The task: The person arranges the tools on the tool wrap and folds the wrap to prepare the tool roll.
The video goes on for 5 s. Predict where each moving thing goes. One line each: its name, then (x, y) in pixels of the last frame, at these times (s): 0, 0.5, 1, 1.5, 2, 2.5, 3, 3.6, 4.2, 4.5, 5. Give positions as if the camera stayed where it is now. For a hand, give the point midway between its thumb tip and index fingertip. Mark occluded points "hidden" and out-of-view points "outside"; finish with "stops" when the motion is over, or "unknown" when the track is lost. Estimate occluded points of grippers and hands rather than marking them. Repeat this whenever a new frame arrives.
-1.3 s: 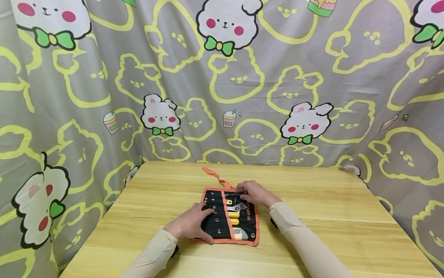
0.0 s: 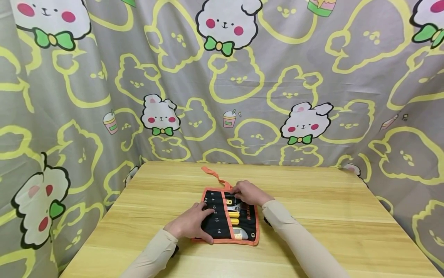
right hand: (232, 196) (231, 196) (237, 194) (235, 196) (231, 195) (229, 196) (229, 197) (239, 197) (251, 227) (247, 239) (245, 241)

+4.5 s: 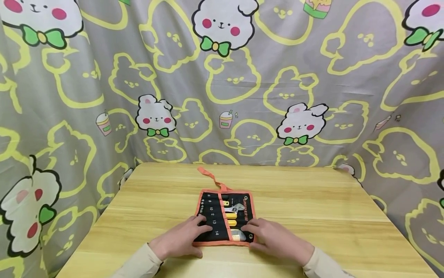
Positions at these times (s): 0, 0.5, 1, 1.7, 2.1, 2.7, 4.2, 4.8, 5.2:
black tool wrap with orange trim: (225, 219) (227, 219) (232, 220) (235, 221) (234, 220) (234, 218) (238, 241) (240, 235) (242, 231)
left hand: (209, 246) (211, 245) (211, 245) (217, 231) (217, 232) (215, 233) (216, 251) (221, 233) (227, 237)
right hand: (245, 240) (242, 243) (250, 244) (256, 231) (254, 232) (250, 231) (258, 250) (257, 230) (258, 224)

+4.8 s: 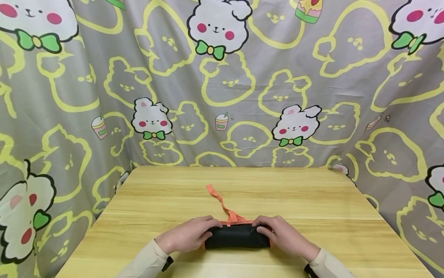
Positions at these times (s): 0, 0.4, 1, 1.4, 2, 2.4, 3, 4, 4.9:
black tool wrap with orange trim: (237, 236) (239, 232) (238, 227) (239, 224) (238, 218) (241, 210) (240, 215) (242, 215) (242, 218)
left hand: (218, 234) (224, 238) (223, 231) (222, 225) (223, 218) (227, 210) (226, 214) (226, 211) (226, 216)
right hand: (253, 230) (255, 225) (251, 222) (251, 226) (253, 216) (257, 210) (256, 213) (256, 213) (259, 216)

